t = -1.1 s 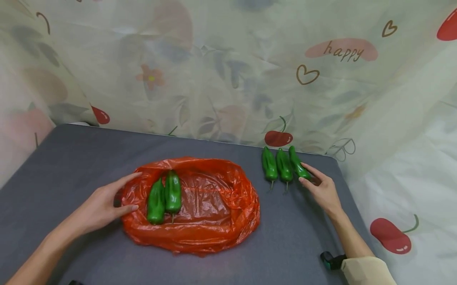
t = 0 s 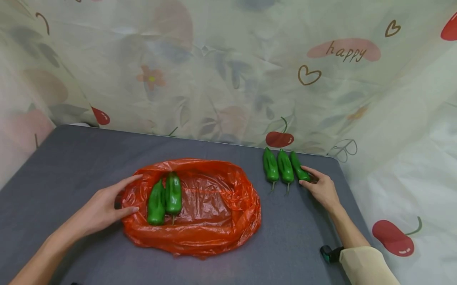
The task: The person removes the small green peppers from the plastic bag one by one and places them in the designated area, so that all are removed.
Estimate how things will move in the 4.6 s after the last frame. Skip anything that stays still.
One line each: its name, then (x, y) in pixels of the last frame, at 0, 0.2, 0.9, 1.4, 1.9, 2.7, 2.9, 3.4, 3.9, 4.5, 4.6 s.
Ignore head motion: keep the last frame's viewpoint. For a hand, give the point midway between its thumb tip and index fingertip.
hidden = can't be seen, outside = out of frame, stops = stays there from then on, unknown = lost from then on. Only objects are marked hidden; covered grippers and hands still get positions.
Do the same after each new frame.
right hand: (298, 173) (298, 173) (308, 171) (302, 179) (287, 184) (261, 186) (255, 186) (241, 186) (224, 187) (208, 188) (207, 188)

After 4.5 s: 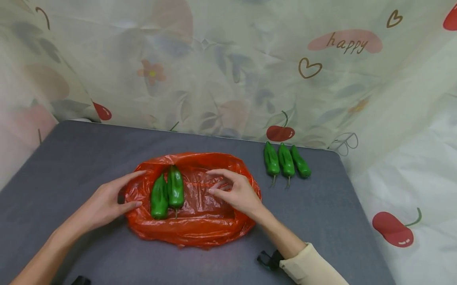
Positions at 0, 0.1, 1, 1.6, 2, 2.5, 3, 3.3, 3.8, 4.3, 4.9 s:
plump green pepper: (176, 188) (176, 188) (176, 188) (176, 188) (176, 188) (176, 189) (176, 188) (178, 188) (184, 185) (187, 183) (200, 185)
right hand: (210, 181) (208, 181) (189, 190) (182, 188) (178, 190) (176, 192) (176, 192) (179, 191) (185, 188) (189, 186) (203, 190)

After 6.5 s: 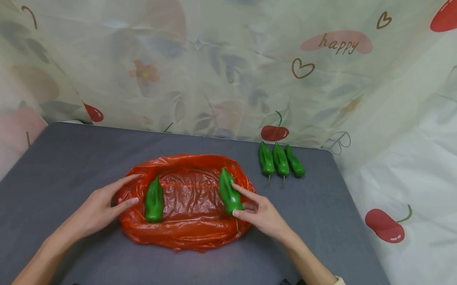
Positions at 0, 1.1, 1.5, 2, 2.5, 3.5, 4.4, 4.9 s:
plump green pepper: (230, 192) (255, 195) (266, 196) (274, 195) (278, 197) (277, 193) stops
right hand: (233, 196) (258, 199) (267, 199) (273, 198) (276, 198) (277, 196) (283, 192) (275, 188)

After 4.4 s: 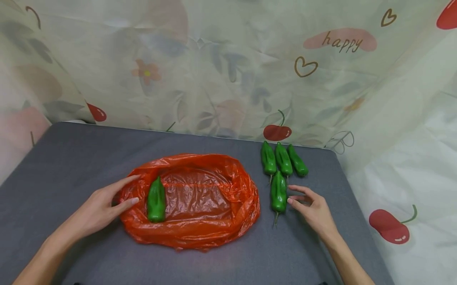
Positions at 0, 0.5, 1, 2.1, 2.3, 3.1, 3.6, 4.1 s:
right hand: (286, 191) (278, 188) (266, 186) (231, 186) (226, 187) (196, 193) (179, 196) (166, 197)

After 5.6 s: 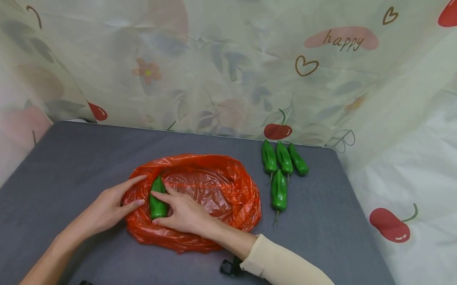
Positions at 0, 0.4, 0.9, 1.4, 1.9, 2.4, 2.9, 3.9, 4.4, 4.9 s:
curved green pepper: (159, 199) (160, 196) (161, 197) (167, 196) (179, 192) (191, 192) (206, 192) (241, 189) (261, 188) (275, 189)
right hand: (155, 203) (159, 200) (162, 198) (169, 199) (181, 196) (193, 196) (209, 196) (242, 193) (261, 193) (274, 191)

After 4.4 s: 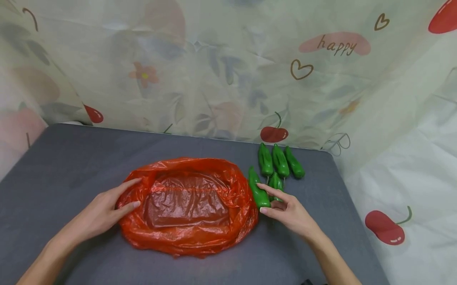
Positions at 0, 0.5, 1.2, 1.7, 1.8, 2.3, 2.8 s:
curved green pepper: (258, 191) (271, 191) (287, 191) (296, 193) stops
right hand: (258, 195) (270, 194) (285, 192) (294, 193) (294, 194) (293, 194) (291, 196)

